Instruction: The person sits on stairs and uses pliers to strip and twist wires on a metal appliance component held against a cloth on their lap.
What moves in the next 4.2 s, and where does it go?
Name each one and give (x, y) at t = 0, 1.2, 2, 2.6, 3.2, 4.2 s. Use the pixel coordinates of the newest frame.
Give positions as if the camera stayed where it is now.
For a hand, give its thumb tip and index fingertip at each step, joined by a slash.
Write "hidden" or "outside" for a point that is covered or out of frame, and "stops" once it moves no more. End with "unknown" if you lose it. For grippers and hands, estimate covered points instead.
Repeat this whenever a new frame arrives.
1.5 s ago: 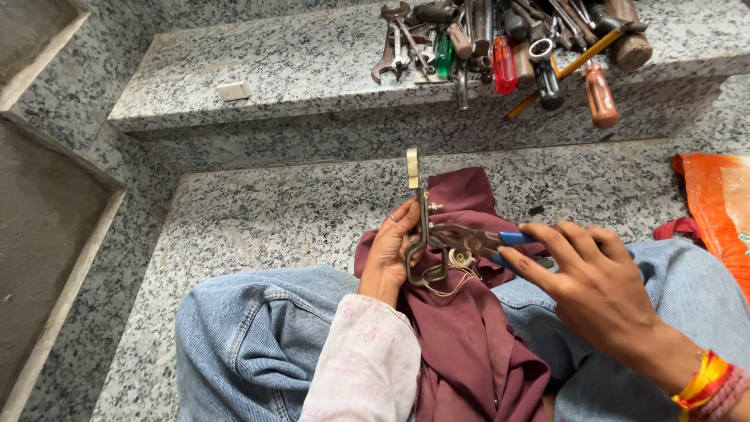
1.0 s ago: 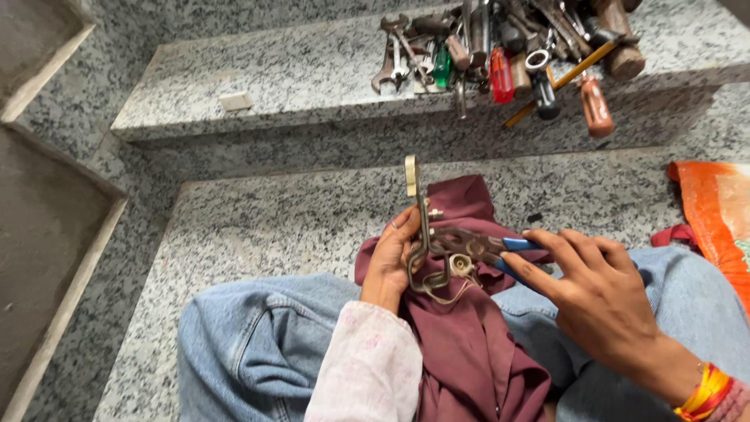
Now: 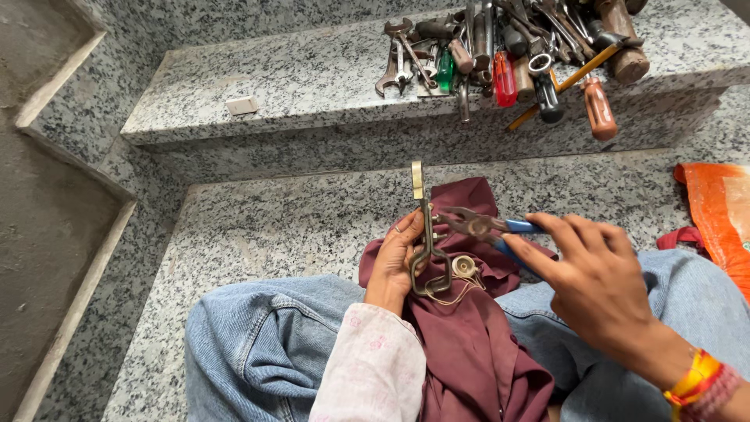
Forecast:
blue-handled pliers: (489, 229) (487, 244) (484, 237) (494, 243) (484, 217) (479, 230)
right hand: (563, 273)/(509, 237) (561, 282)/(503, 243) (556, 270)/(505, 238) (566, 277)/(511, 242) (555, 260)/(504, 226) (547, 266)/(500, 231)

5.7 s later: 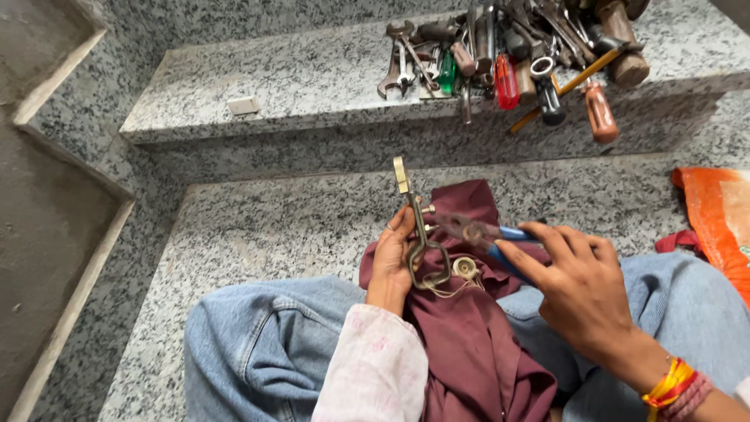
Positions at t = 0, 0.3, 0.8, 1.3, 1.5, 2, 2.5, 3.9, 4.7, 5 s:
blue-handled pliers: (483, 236) (479, 232) (483, 237) (481, 238) (476, 217) (480, 220) (479, 227) (486, 235) (478, 229) (492, 225)

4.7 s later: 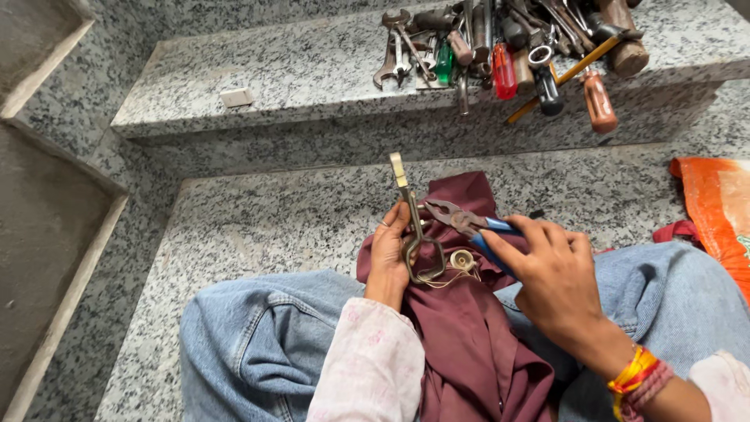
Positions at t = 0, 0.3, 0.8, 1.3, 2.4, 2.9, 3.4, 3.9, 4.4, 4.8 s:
blue-handled pliers: (471, 224) (485, 220) (531, 207) (498, 208) (486, 228) (487, 221) (483, 227) (480, 224) (471, 227) (463, 223)
right hand: (534, 277)/(489, 230) (540, 281)/(502, 230) (546, 299)/(521, 239) (565, 265)/(519, 216) (550, 291)/(497, 238) (550, 282)/(503, 232) (548, 285)/(497, 231) (542, 287)/(512, 249) (525, 282)/(496, 253) (509, 273)/(474, 236)

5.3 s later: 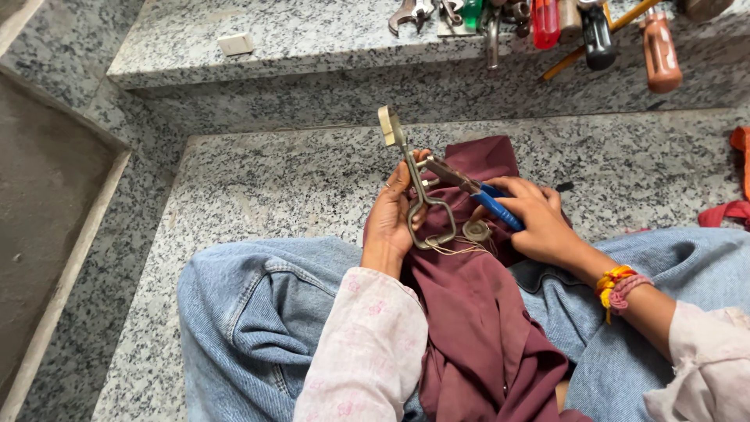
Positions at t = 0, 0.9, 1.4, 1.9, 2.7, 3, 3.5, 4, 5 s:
blue-handled pliers: (477, 192) (469, 195) (478, 184) (481, 183) (491, 178) stops
left hand: (400, 164)/(419, 155) (397, 164)/(421, 150) (396, 161)/(418, 150) (399, 160)/(424, 148) (401, 162)/(424, 155) (404, 163)/(426, 165) (419, 166)/(410, 162) (411, 166)/(412, 168) (410, 166)/(411, 174)
right hand: (509, 239)/(482, 218) (514, 244)/(477, 201) (514, 234)/(489, 189) (513, 236)/(498, 192) (535, 191)/(523, 168) (548, 187)/(515, 156) (549, 193)/(520, 156) (548, 200)/(520, 158) (546, 202)/(516, 161)

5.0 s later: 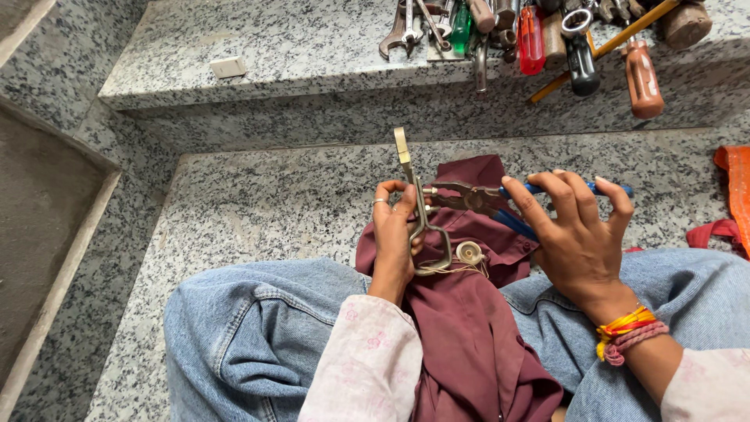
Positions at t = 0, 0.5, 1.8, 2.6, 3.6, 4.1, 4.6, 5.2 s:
blue-handled pliers: (489, 202) (493, 197) (520, 183) (491, 206) (510, 188) (511, 187) (509, 188) (491, 211)
metal hook clamp with bolts: (420, 203) (413, 206) (389, 206) (410, 189) (436, 204) (444, 208) (416, 191) (425, 187)
left hand: (403, 185)/(405, 193) (396, 185)/(399, 196) (371, 192)/(375, 194) (398, 186)/(401, 184) (413, 187)/(413, 196) (398, 189)/(402, 192) (407, 191)/(409, 196) (415, 188)/(423, 191)
right hand: (540, 222)/(509, 181) (547, 217)/(515, 176) (552, 250)/(540, 197) (546, 253)/(507, 208) (547, 246)/(521, 202) (548, 242)/(525, 200) (548, 244)/(522, 197) (546, 258)/(505, 214)

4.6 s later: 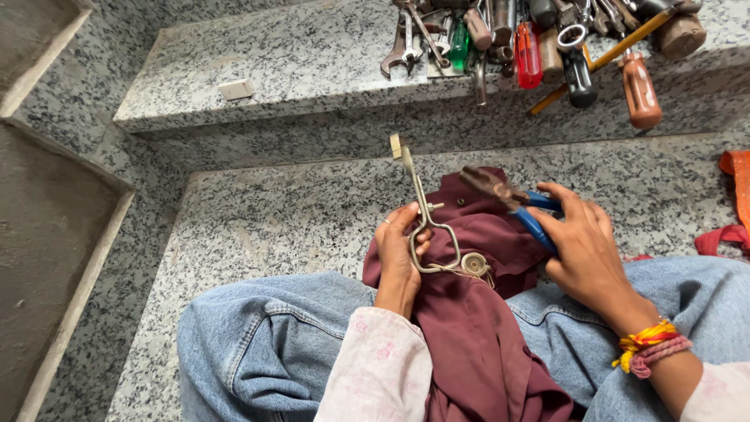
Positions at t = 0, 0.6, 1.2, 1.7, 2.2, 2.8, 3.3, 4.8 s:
blue-handled pliers: (512, 200) (496, 223) (490, 235) (497, 229) (497, 219) (498, 227) (500, 221) (495, 219)
metal hook clamp with bolts: (422, 205) (431, 202) (438, 198) (441, 198) (439, 202) (429, 193) (443, 197) (436, 197)
left hand: (413, 206)/(415, 210) (420, 202)/(428, 205) (429, 204)/(429, 199) (434, 205)/(435, 200) (435, 206)/(435, 206) (428, 200)/(426, 197) (440, 207)/(435, 200) (432, 204)/(431, 200)
right hand: (554, 255)/(526, 209) (552, 269)/(510, 226) (550, 284)/(500, 252) (550, 280)/(510, 238) (543, 239)/(520, 221) (550, 282)/(512, 232) (544, 272)/(511, 233) (540, 251)/(514, 225)

